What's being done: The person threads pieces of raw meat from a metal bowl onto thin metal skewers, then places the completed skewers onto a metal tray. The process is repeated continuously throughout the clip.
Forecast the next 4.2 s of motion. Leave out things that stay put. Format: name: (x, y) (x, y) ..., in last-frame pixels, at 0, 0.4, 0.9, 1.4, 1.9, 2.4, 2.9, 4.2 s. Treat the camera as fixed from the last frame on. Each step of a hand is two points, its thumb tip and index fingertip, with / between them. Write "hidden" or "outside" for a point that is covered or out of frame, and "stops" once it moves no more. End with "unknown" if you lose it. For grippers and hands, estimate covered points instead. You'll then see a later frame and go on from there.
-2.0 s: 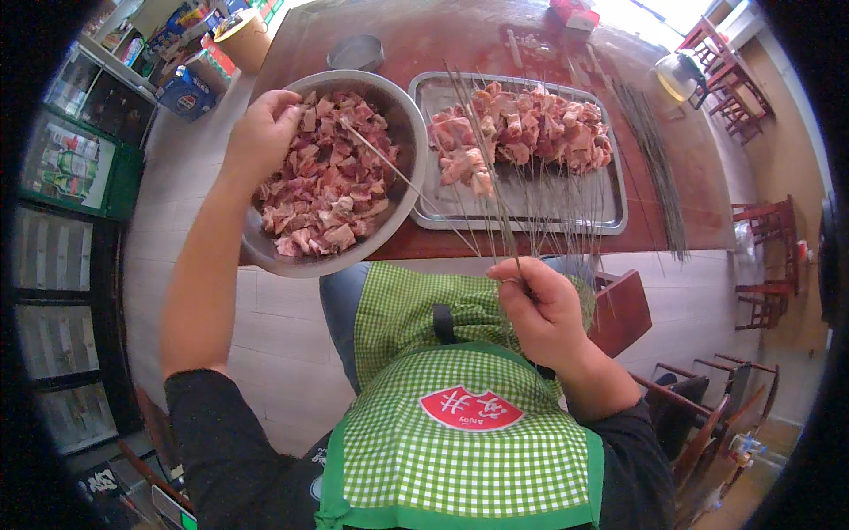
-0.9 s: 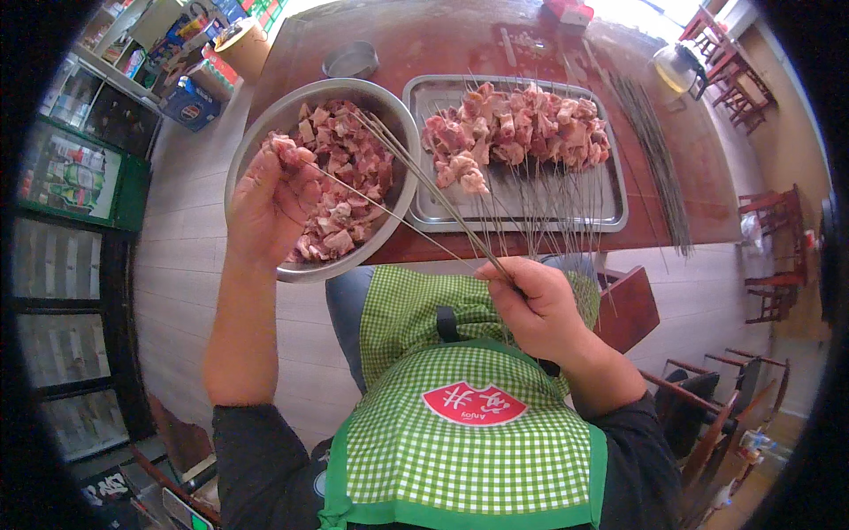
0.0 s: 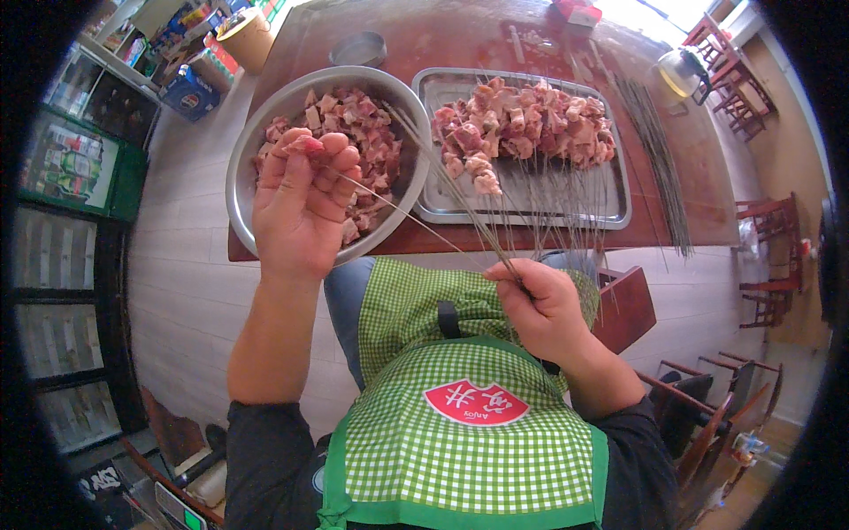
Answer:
bunch of thin metal skewers: (454, 193) (456, 194) (509, 179) (497, 185) (459, 189) (451, 198) (432, 211) (529, 149)
thin metal skewer: (395, 208) (401, 210) (428, 182) (424, 185) (403, 206) (400, 211) (400, 208) (464, 166)
red chunk of raw meat: (305, 146) (355, 169) (432, 182) (427, 187) (402, 203) (398, 208) (399, 204) (465, 169)
pale fatty strip of raw meat: hidden hidden hidden (301, 110) (297, 133) (311, 152) (335, 151) (428, 138)
left hand: (288, 156)/(304, 133) (332, 173)/(349, 151) (316, 111)/(315, 103) (297, 106)/(299, 102) (273, 136)/(300, 118) (288, 151)/(313, 140) (320, 155)/(336, 141) (385, 179)/(381, 162)
right hand: (501, 285)/(493, 276) (498, 283)/(489, 274) (518, 276)/(508, 265) (520, 280)/(511, 266) (505, 284)/(496, 273) (499, 286)/(492, 274) (494, 285)/(485, 275) (534, 259)/(526, 250)

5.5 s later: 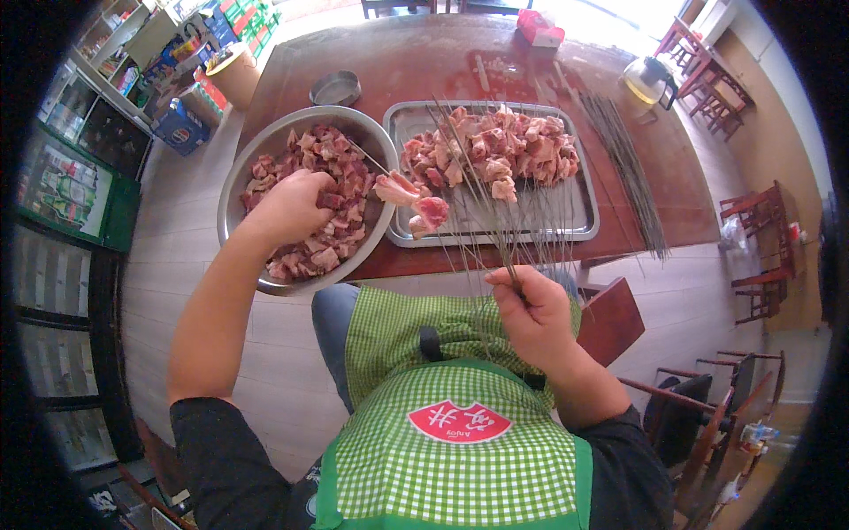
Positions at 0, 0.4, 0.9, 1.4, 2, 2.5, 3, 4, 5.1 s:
bunch of thin metal skewers: (480, 196) (459, 212) (436, 219) (426, 221) (412, 210) (540, 169) (530, 175) (426, 226) (426, 236)
thin metal skewer: (424, 209) (413, 222) (397, 240) (395, 237) (404, 231) (500, 161) (504, 191) hidden hidden
thin metal skewer: hidden hidden hidden hidden hidden hidden hidden (402, 233) (404, 256)
red chunk of raw meat: (428, 213) (416, 225) (403, 243) (398, 237) (412, 239) (496, 155) hidden hidden hidden
pale fatty strip of raw meat: (397, 189) (381, 203) (367, 224) (364, 220) (386, 215) (479, 123) hidden hidden hidden
pink piece of raw meat: (329, 199) (307, 169) (309, 180) (335, 194) (364, 194) (470, 95) hidden hidden hidden
small pink and white piece of raw meat: hidden hidden hidden hidden hidden hidden hidden (305, 172) (336, 205)
left hand: (327, 205)/(330, 194) (304, 166)/(314, 163) (285, 183)/(305, 167) (316, 193)/(338, 183) (350, 193)/(369, 186) (367, 174)/(367, 145) (298, 158)/(305, 145) (291, 157)/(311, 156) (312, 198)/(341, 190)
right hand: (497, 289)/(492, 280) (494, 289)/(486, 282) (486, 300)/(479, 292) (477, 301)/(472, 293) (469, 294)/(465, 273) (522, 245)/(518, 233) (557, 237)/(538, 224) (482, 309)/(471, 285) (474, 310)/(468, 302)

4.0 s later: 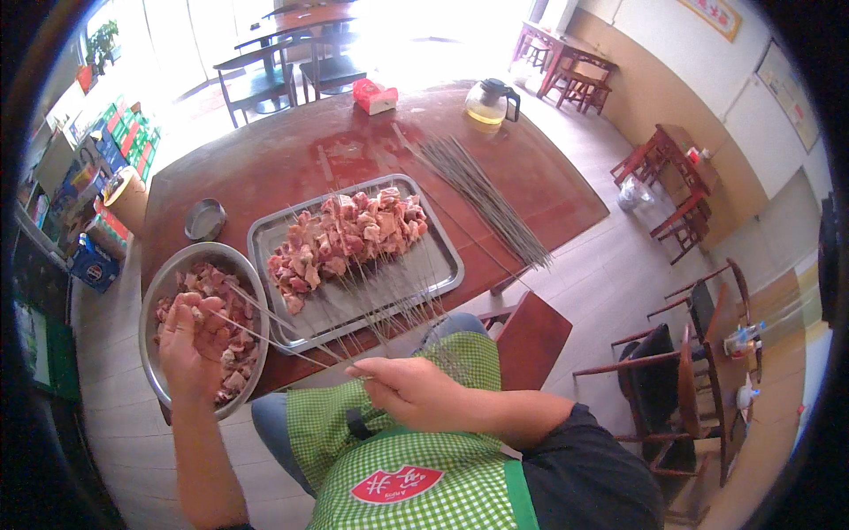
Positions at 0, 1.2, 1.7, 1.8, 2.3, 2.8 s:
bunch of thin metal skewers: (299, 334) (304, 340) (298, 333) (297, 327) (342, 286) (334, 304)
thin metal skewer: (281, 346) (293, 363) (279, 354) (275, 351) (308, 311) (301, 324)
small pink and white piece of raw meat: (194, 313) (221, 339) (245, 346) (252, 348) (306, 309) (305, 324)
left hand: (179, 303)/(194, 298) (202, 338)/(220, 326) (227, 345)/(252, 329) (234, 347)/(256, 330) (212, 316)/(216, 300) (220, 339)/(227, 319)
right hand: (370, 388)/(355, 369) (365, 390)/(360, 384) (358, 386)/(351, 379) (357, 384)/(351, 377) (380, 363)/(373, 358) (380, 370)/(374, 365)

